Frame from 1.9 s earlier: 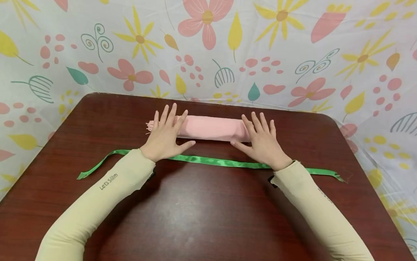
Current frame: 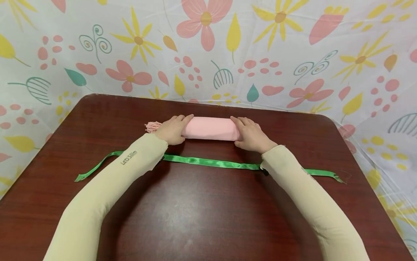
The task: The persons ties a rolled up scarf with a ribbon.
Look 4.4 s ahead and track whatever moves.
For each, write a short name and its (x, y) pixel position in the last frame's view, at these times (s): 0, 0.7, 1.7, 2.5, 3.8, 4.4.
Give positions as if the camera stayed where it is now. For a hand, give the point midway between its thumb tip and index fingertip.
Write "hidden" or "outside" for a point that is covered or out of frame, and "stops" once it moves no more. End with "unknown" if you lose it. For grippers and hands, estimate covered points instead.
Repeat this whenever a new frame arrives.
left hand: (196, 125) (195, 126) (192, 127) (190, 125) (192, 121) (196, 117)
right hand: (240, 129) (238, 128) (241, 136) (243, 134) (249, 133) (249, 139)

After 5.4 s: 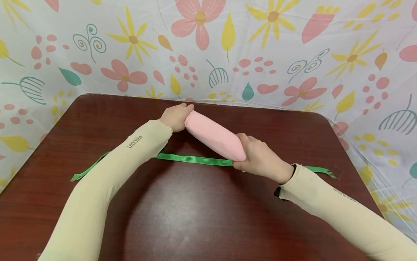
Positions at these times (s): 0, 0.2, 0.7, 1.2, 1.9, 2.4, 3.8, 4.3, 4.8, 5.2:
rolled pink scarf: (215, 136) (215, 138) (216, 143) (214, 149) (213, 154) (211, 156) (208, 160) stops
left hand: (197, 116) (198, 117) (202, 118) (207, 118) (215, 120) (218, 125) (216, 125) (205, 127) (189, 129) (180, 135)
right hand: (242, 151) (241, 155) (239, 165) (233, 169) (221, 172) (213, 177) (211, 183) (212, 186) (219, 184) (225, 178)

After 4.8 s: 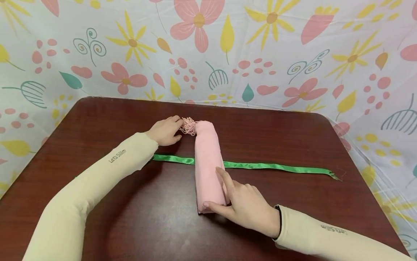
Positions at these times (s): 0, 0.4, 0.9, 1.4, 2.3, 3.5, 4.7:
left hand: (189, 131) (180, 137) (170, 146) (165, 151) (155, 157) (154, 153) (162, 135)
right hand: (219, 186) (225, 180) (239, 176) (253, 172) (270, 169) (279, 165) (268, 154)

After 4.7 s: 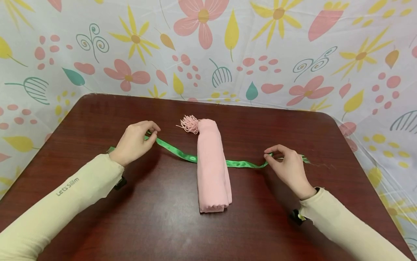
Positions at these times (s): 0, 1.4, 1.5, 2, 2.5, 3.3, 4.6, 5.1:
green satin ribbon: (231, 164) (230, 163) (230, 163) (231, 163) (193, 159) (199, 140) (204, 143) (205, 144)
left hand: (164, 133) (186, 125) (185, 125) (188, 128) (196, 118) (215, 116) (211, 132) (212, 141)
right hand: (272, 154) (245, 142) (244, 142) (235, 141) (226, 142) (209, 139) (211, 137) (213, 137)

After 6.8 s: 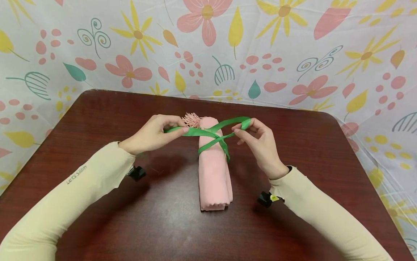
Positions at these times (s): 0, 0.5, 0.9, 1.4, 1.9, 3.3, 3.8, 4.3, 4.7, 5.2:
green satin ribbon: (217, 140) (214, 144) (212, 145) stops
left hand: (194, 132) (185, 133) (180, 133) (174, 134) (168, 139) (161, 144) (163, 146) (163, 148) (162, 151) (160, 155)
right hand: (244, 130) (255, 125) (260, 125) (265, 128) (272, 132) (280, 145) (280, 143) (289, 144) (287, 151) (286, 155)

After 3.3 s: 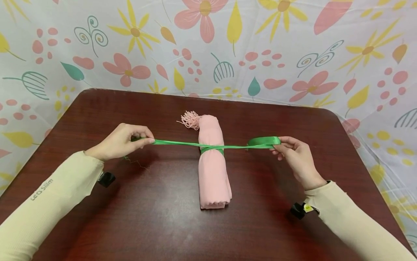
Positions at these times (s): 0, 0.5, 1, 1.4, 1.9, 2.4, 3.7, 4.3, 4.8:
left hand: (159, 142) (162, 145) (162, 147) (161, 150) (159, 154) (158, 155) (164, 148) (175, 145) (180, 149)
right hand: (280, 143) (280, 141) (289, 141) (288, 148) (287, 153) (287, 156) (288, 149) (278, 147) (266, 150)

